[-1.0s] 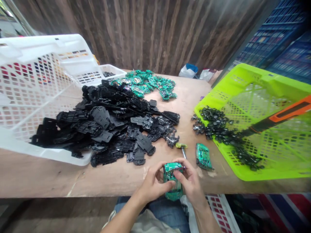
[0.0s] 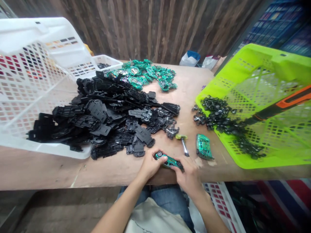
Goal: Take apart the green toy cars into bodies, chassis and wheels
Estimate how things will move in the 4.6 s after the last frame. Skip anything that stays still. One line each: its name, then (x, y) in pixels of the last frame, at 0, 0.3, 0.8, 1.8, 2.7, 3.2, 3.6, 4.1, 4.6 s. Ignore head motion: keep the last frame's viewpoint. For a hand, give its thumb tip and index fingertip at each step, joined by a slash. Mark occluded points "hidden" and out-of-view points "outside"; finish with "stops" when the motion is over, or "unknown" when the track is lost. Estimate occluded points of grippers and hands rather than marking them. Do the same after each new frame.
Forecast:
green toy car: (169, 161) (169, 162) (168, 159) (173, 157) (177, 153) (182, 162) (201, 145) (197, 144) (197, 144)
small yellow-headed mallet: (186, 150) (186, 150) (186, 150) (201, 165) (183, 163) stops
black toy car chassis: hidden hidden hidden hidden hidden hidden hidden (173, 107) (164, 101)
left hand: (167, 158)/(166, 157) (168, 170)/(165, 149) (169, 159)/(165, 159) (169, 152)/(169, 147) (177, 157)/(182, 141) (173, 163)/(186, 158) (177, 143)/(185, 129) (175, 110)/(170, 105) (169, 98)/(165, 94)
right hand: (175, 166)/(173, 163) (175, 155)/(171, 158) (174, 161)/(170, 161) (201, 175)/(197, 171) (188, 164)/(191, 149) (184, 165)/(182, 156) (203, 155)/(200, 149) (207, 135)/(202, 132) (206, 119)/(202, 115)

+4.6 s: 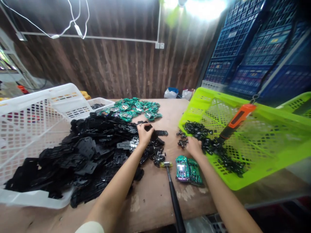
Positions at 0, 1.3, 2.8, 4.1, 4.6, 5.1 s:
black toy car chassis: (150, 131) (139, 197) (147, 187) (149, 172) (145, 168) (141, 163)
wheel axle with pull-back motor: (184, 142) (159, 186) (150, 172) (140, 167) (138, 162) (135, 157)
thin axle with black wheels: hidden hidden (161, 157) (157, 177) (153, 175) (149, 174)
green toy car body: hidden hidden hidden hidden (151, 115) (157, 118)
left hand: (153, 128)/(150, 125) (144, 190)/(141, 187) (152, 182)/(148, 179) (148, 167)/(144, 165) unknown
right hand: (189, 143)/(186, 140) (159, 188)/(158, 181) (164, 153)/(162, 152) (158, 159)/(156, 158) (145, 118)/(147, 116) (157, 120)/(159, 116)

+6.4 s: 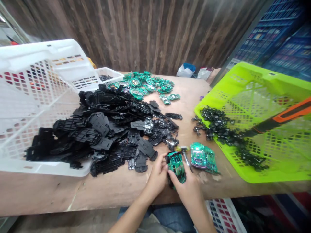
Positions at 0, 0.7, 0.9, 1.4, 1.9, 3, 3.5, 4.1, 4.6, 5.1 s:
small yellow-headed mallet: (187, 162) (187, 162) (187, 162) (187, 162) (187, 162) (187, 162) (187, 162) (187, 162) (212, 200) (188, 180)
black toy car chassis: (169, 167) hidden hidden hidden hidden hidden hidden (175, 188) (170, 173) hidden
green toy car body: (176, 166) (174, 184) (169, 175) (174, 177) (174, 182) (177, 186) (169, 178) (172, 177) (168, 171) (164, 165)
left hand: (170, 165)/(170, 154) (181, 184)/(176, 171) (170, 174)/(166, 163) (173, 168)/(173, 163) (175, 172)/(175, 169) (173, 195)/(175, 168) (173, 184)/(170, 177) (176, 180)/(172, 177) (166, 170)/(165, 164) (169, 171)/(168, 155)
right hand: (171, 170)/(182, 156) (176, 171)/(174, 165) (172, 176)/(171, 165) (178, 184)/(175, 173) (178, 180)/(178, 178) (183, 177)/(178, 180) (177, 187)/(173, 180) (188, 171)/(185, 174) (212, 217)/(202, 211) (193, 195)/(190, 189)

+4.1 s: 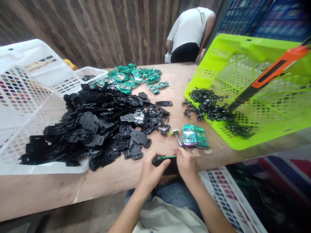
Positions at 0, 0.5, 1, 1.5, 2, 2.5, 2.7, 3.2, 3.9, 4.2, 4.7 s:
small yellow-headed mallet: (180, 143) (201, 170) (179, 158) (166, 152) stops
black toy car chassis: (168, 166) (164, 156) hidden hidden hidden hidden hidden hidden hidden hidden hidden
green toy car body: (166, 159) (162, 154) (157, 149) (162, 157) (193, 131) (192, 125) (194, 128) stops
black toy car chassis: hidden hidden hidden hidden hidden (141, 92) (141, 91) (133, 90) (154, 151) (161, 157) (164, 156)
wheel axle with pull-back motor: hidden hidden hidden hidden hidden (187, 109) (187, 110) (173, 122) (171, 145) (163, 148) (165, 149)
left hand: (167, 159)/(164, 158) (160, 154)/(158, 149) (159, 153)/(156, 138) (158, 161)/(165, 154) (194, 135)/(191, 127) (155, 93)/(152, 90) (151, 92)/(148, 89) (131, 94)/(125, 85) (159, 146)/(154, 141) (162, 154)/(162, 151) (166, 152)/(167, 150)
right hand: (178, 149)/(177, 154) (201, 184)/(195, 182) (184, 170)/(182, 165) (166, 159)/(160, 151) (198, 142)/(196, 138) (197, 124)/(195, 122) (189, 110)/(188, 111) (174, 121)/(173, 123) (170, 147)/(173, 144) (165, 151)/(165, 145) (168, 150)/(166, 146)

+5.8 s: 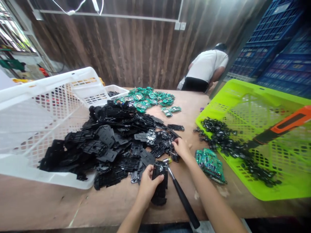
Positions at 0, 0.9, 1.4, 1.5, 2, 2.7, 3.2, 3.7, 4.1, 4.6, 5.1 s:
black toy car chassis: (159, 183) (160, 161) (161, 152) (160, 150) (160, 154) (161, 170) (177, 184) hidden hidden hidden hidden
wheel axle with pull-back motor: (161, 168) (153, 158) (150, 148) (149, 146) (151, 149) (156, 160) hidden hidden hidden hidden hidden
thin axle with black wheels: (173, 142) (170, 165) (166, 155) (164, 153) (165, 160) (167, 178) hidden hidden hidden hidden hidden
green toy car body: hidden (174, 109) (174, 109) (174, 109) (169, 109) (183, 176) (187, 185) (187, 183) (189, 206) (172, 190) (178, 192)
left hand: (166, 176)/(159, 172) (161, 159)/(154, 156) (159, 148)/(153, 145) (157, 146)/(151, 144) (158, 150)/(153, 147) (164, 166)/(156, 159) (181, 185)/(178, 170) (192, 190)/(185, 174) (193, 206)/(187, 188) (169, 186)/(165, 174) (179, 189)/(175, 174)
right hand: (174, 142)/(174, 142) (170, 175)/(170, 177) (171, 130)/(170, 130) (168, 115)/(167, 117) (168, 110)/(169, 110) (180, 180)/(187, 179) (182, 190)/(192, 175) (185, 194)/(193, 176) (194, 192)/(192, 183) (188, 187)/(178, 183) (182, 191)/(178, 187)

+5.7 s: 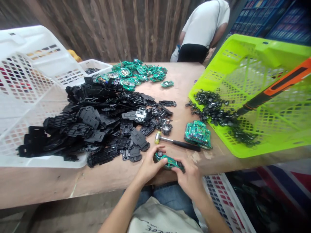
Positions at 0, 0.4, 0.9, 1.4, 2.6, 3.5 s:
small yellow-headed mallet: (178, 143) (178, 143) (178, 143) (176, 142) (155, 142) (155, 142)
green toy car body: (169, 162) (166, 159) (169, 159) hidden (169, 158) (169, 153)
left hand: (167, 163)/(164, 149) (168, 167)/(166, 156) (170, 164)/(167, 159) (159, 156)/(156, 154) (163, 163)/(167, 150) (160, 161)/(160, 153)
right hand: (175, 165)/(173, 162) (172, 166)/(169, 156) (173, 159)/(172, 159) (174, 144)/(173, 145) (169, 159)/(168, 145) (189, 155)/(184, 143)

